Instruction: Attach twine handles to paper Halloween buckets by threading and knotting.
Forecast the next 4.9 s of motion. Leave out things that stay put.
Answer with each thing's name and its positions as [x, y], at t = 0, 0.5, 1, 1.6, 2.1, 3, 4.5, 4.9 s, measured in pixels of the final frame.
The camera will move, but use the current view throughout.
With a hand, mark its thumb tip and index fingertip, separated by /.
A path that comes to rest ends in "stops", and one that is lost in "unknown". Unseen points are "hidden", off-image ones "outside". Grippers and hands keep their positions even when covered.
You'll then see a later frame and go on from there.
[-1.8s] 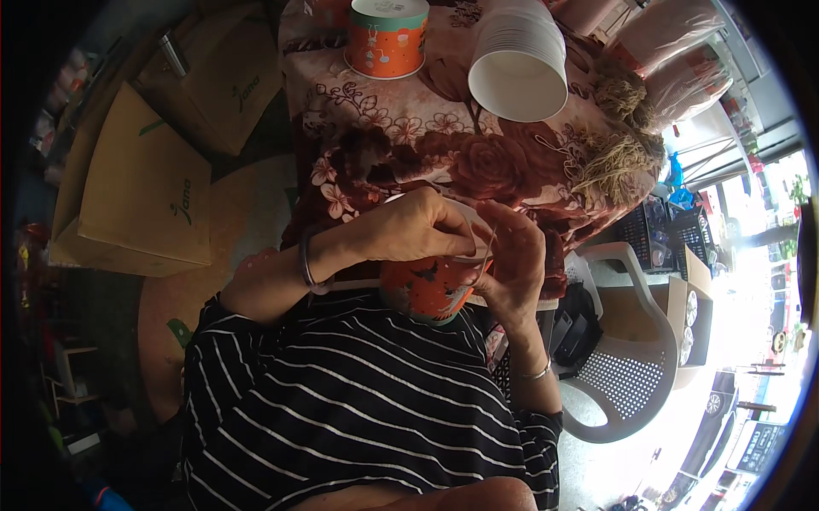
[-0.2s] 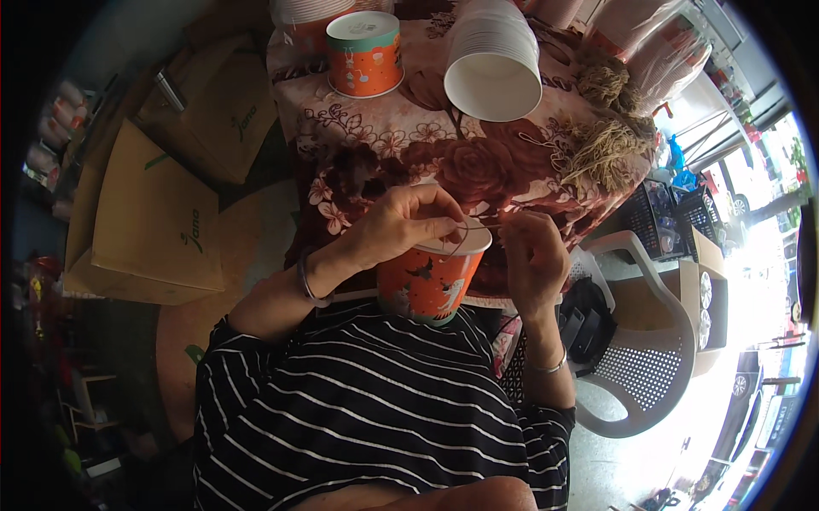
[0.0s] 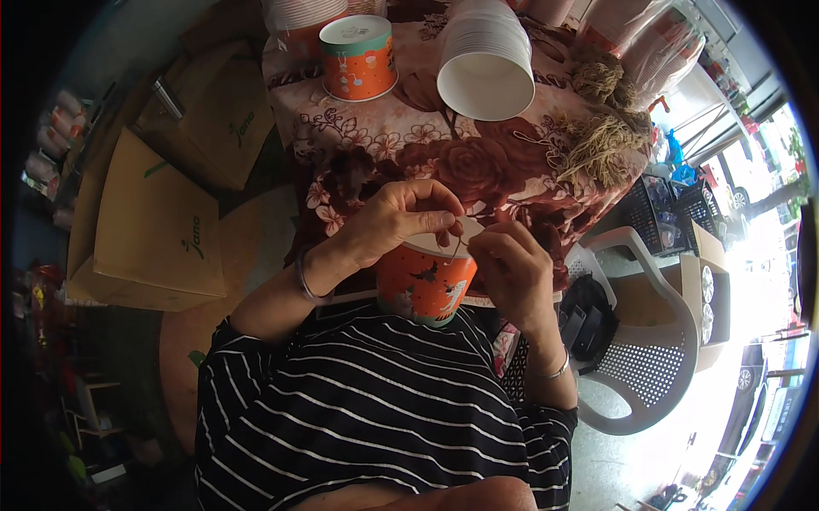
left hand: [455, 219]/[462, 213] [468, 249]/[476, 215] [456, 226]/[458, 216] [455, 228]/[457, 221] [457, 227]/[459, 222] [455, 237]/[457, 225] [457, 223]/[465, 227] [455, 235]/[468, 227]
right hand: [481, 249]/[479, 242] [469, 238]/[472, 227] [467, 234]/[468, 234] [462, 235]/[467, 235] [464, 238]/[470, 233] [463, 237]/[468, 233] [462, 236]/[468, 226] [470, 228]/[470, 223]

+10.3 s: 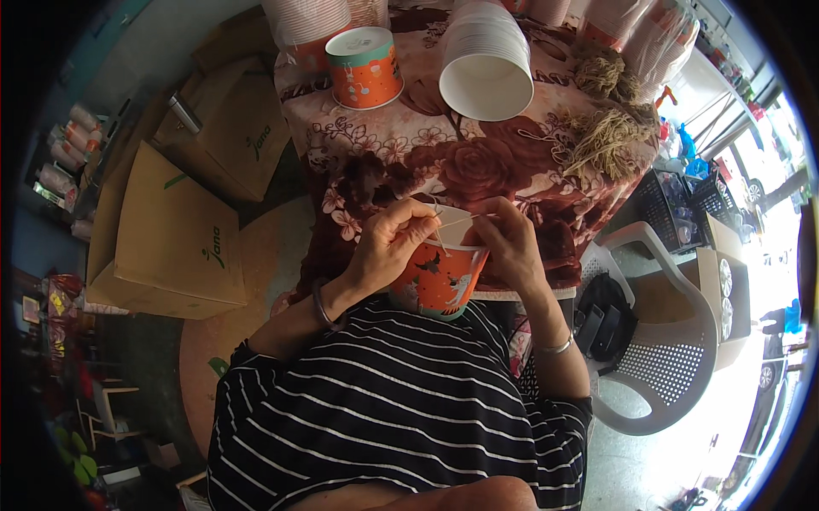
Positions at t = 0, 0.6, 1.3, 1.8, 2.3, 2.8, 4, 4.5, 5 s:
left hand: [436, 224]/[436, 223] [442, 214]/[445, 222] [463, 211]/[465, 217] [462, 219]/[465, 226] [465, 217]/[466, 227] [466, 220]/[467, 227] [454, 216]/[461, 217] [450, 228]/[455, 225] [447, 217]/[448, 226]

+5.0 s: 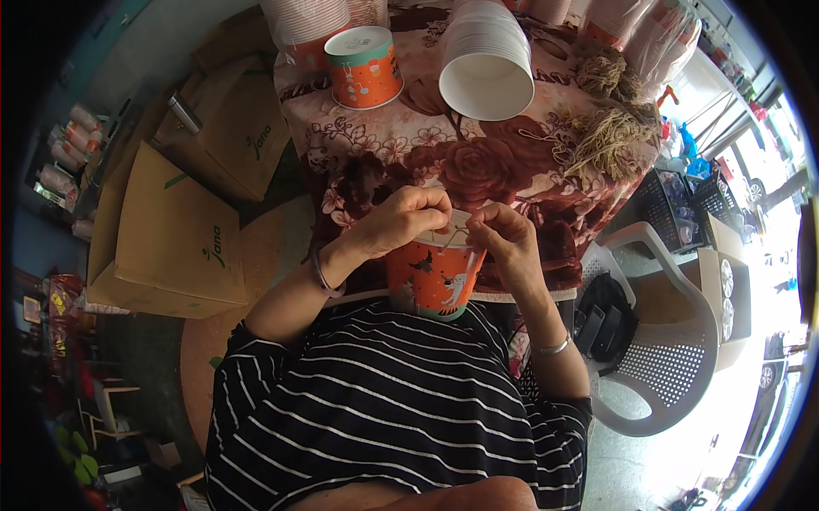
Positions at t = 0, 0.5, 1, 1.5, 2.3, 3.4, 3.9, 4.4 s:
piece of twine: [457, 229] [464, 230] [461, 228] [467, 232] [464, 226] [465, 217] [470, 214] [460, 222]
left hand: [447, 219]/[447, 227] [457, 222]/[455, 225] [455, 225]/[455, 226] [452, 240]/[447, 238] [458, 221]/[464, 222] [458, 227]/[460, 222] stops
right hand: [475, 223]/[472, 224] [476, 222]/[475, 224] [478, 219]/[474, 223] [479, 214]/[478, 217] [476, 223]/[479, 206] [469, 222]/[472, 222] [491, 210]/[491, 208] [468, 233]/[470, 221]

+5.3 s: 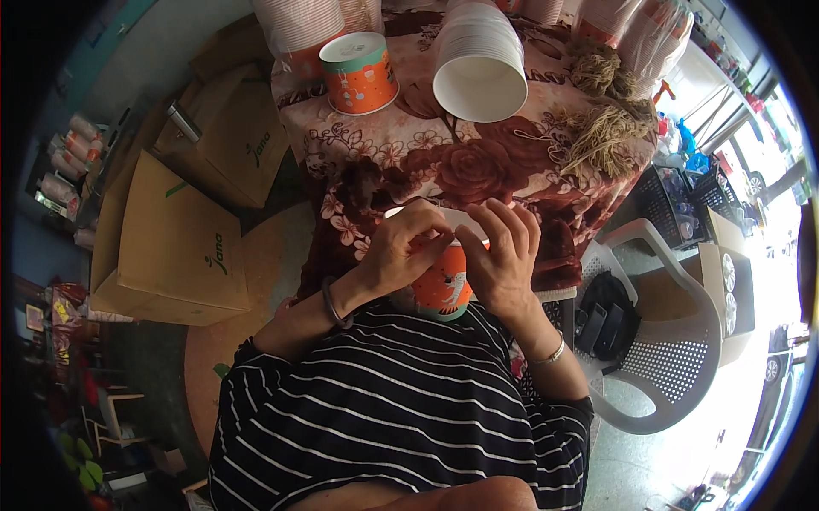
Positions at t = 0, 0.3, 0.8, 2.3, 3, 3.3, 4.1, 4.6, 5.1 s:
orange paper Halloween bucket: [435, 266] [437, 265] [435, 267] [438, 264] [439, 263] [443, 256] [460, 255] [437, 246] [407, 222]
piece of twine: [453, 238] [460, 228] [449, 233] [453, 231] [458, 238] [460, 237] [486, 259] [429, 275] [400, 273]
left hand: [450, 236]/[449, 230] [448, 243]/[447, 237] [450, 239]/[449, 230] [456, 246]/[452, 235] [454, 250]/[451, 241] [449, 272]/[448, 263] [432, 295]/[430, 285] [383, 265]/[386, 234] [390, 262]/[388, 249]
right hand: [471, 245]/[467, 227] [489, 235]/[485, 217] [455, 246]/[457, 230] [472, 237]/[468, 227] [479, 240]/[474, 229] [502, 252]/[500, 246] [551, 216]/[550, 213] [508, 296]/[487, 279] [458, 324]/[425, 292]

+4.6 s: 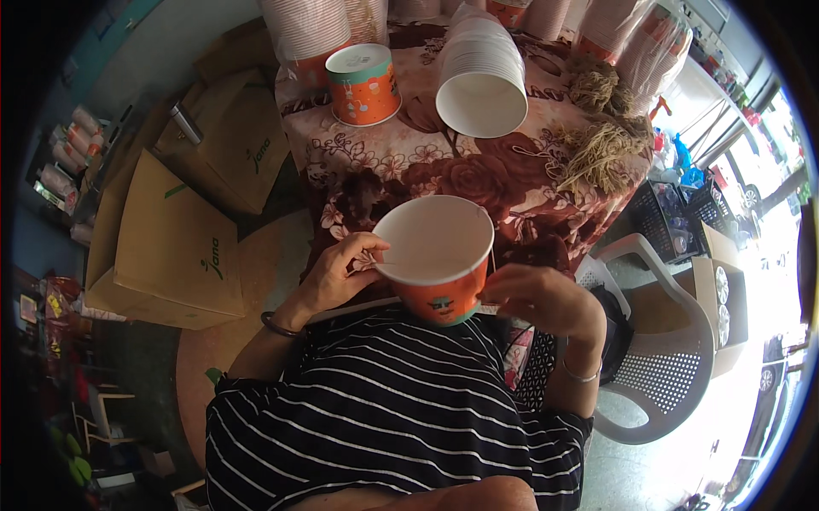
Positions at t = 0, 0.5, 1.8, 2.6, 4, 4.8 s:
orange paper Halloween bucket: [436, 258] [408, 234] [441, 204] [420, 230] [420, 243] [421, 241]
piece of twine: [429, 286] [400, 284] [475, 199] [413, 230] [419, 231] [439, 210]
left hand: [383, 275]/[387, 245] [390, 272]/[388, 260] [336, 227]/[342, 207] [348, 196]/[350, 197] [346, 194]/[350, 190] [341, 172]/[355, 171]
right hand: [505, 308]/[485, 292] [455, 334]/[423, 303] [504, 228]/[504, 224] [489, 247]/[491, 239] [491, 245]/[493, 240] [493, 240]/[493, 237]

